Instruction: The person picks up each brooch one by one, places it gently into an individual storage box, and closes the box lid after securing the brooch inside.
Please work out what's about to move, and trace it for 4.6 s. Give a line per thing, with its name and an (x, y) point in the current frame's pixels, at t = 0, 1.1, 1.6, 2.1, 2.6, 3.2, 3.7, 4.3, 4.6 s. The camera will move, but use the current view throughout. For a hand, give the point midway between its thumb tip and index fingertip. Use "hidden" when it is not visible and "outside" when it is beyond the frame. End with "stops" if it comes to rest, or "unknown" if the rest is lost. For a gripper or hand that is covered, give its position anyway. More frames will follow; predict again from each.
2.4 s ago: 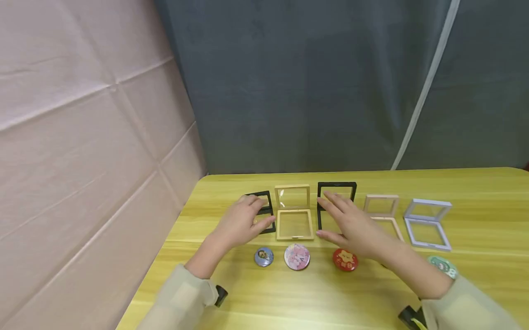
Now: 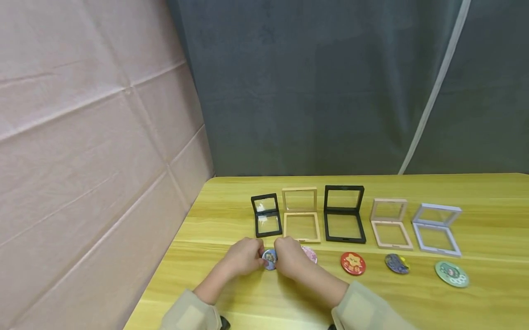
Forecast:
small blue round brooch: (269, 259) (271, 260) (270, 253) (270, 245) (270, 235) (267, 223) stops
left hand: (263, 264) (262, 263) (262, 255) (263, 246) (263, 235) (260, 223) stops
right hand: (281, 262) (279, 264) (277, 259) (278, 251) (276, 240) (273, 227) stops

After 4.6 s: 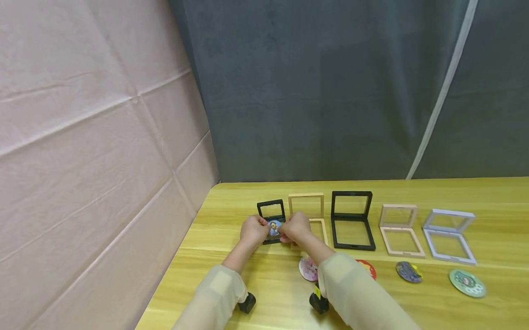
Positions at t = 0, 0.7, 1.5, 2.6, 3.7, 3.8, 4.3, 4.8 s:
small black hinged box: (272, 221) (272, 221) (272, 221) (272, 223) (272, 231) stops
left hand: (268, 230) (268, 230) (265, 230) (262, 205) (264, 220) (264, 220) (266, 229) (266, 232)

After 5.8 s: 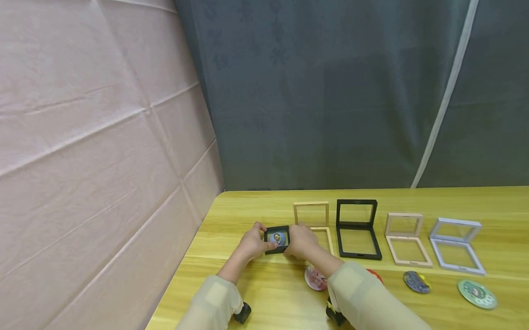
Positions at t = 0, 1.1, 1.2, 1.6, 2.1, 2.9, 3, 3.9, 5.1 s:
pink round brooch: (317, 278) (317, 278) (317, 278) (318, 276) (318, 277) (318, 276) (317, 276) (314, 274) (313, 256)
left hand: (271, 240) (305, 263) (307, 267) (307, 277) (307, 281) (307, 280) (307, 281) (306, 277) (305, 257)
right hand: (287, 250) (316, 254) (320, 260) (330, 280) (330, 285) (330, 282) (330, 283) (326, 278) (324, 262)

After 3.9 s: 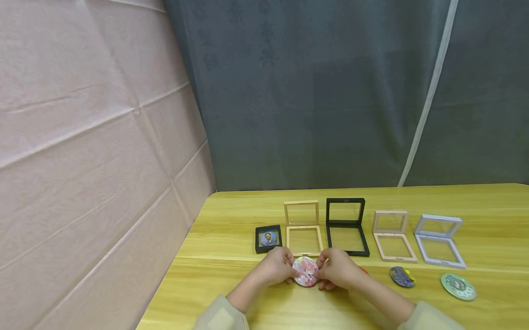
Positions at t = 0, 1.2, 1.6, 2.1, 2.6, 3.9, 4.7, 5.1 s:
pink round brooch: (305, 271) (303, 254) (304, 250) (304, 245) (303, 240) stops
left hand: (297, 275) (295, 255) (297, 249) (296, 245) (296, 240) stops
right hand: (316, 276) (314, 260) (314, 253) (314, 250) (314, 245) stops

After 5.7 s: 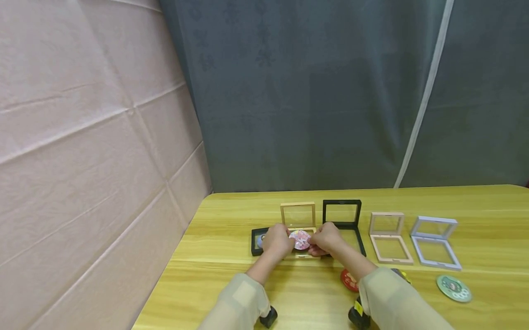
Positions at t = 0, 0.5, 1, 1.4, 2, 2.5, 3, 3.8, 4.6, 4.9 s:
yellow hinged box: (299, 229) (299, 229) (299, 229) (299, 229) (299, 229) (299, 229) (300, 230) (300, 234) (301, 240) (301, 240)
left hand: (290, 244) (289, 245) (291, 245) (291, 246) (289, 241) (278, 215) (287, 208) (290, 215) (289, 234) (290, 237)
right hand: (310, 245) (310, 245) (310, 246) (310, 246) (311, 245) (319, 254) (316, 259) stops

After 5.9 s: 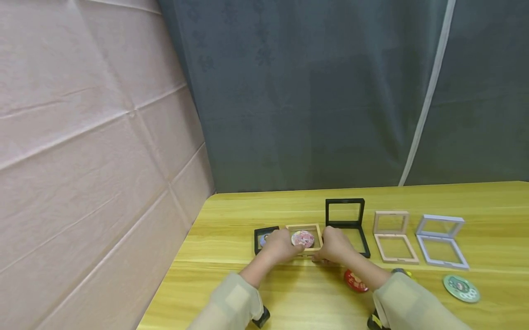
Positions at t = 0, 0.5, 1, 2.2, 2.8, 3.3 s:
left hand: (298, 252) (299, 255) (299, 257) (297, 249) (296, 251) (317, 265)
right hand: (318, 258) (318, 259) (318, 260) (317, 259) (326, 257) (349, 259)

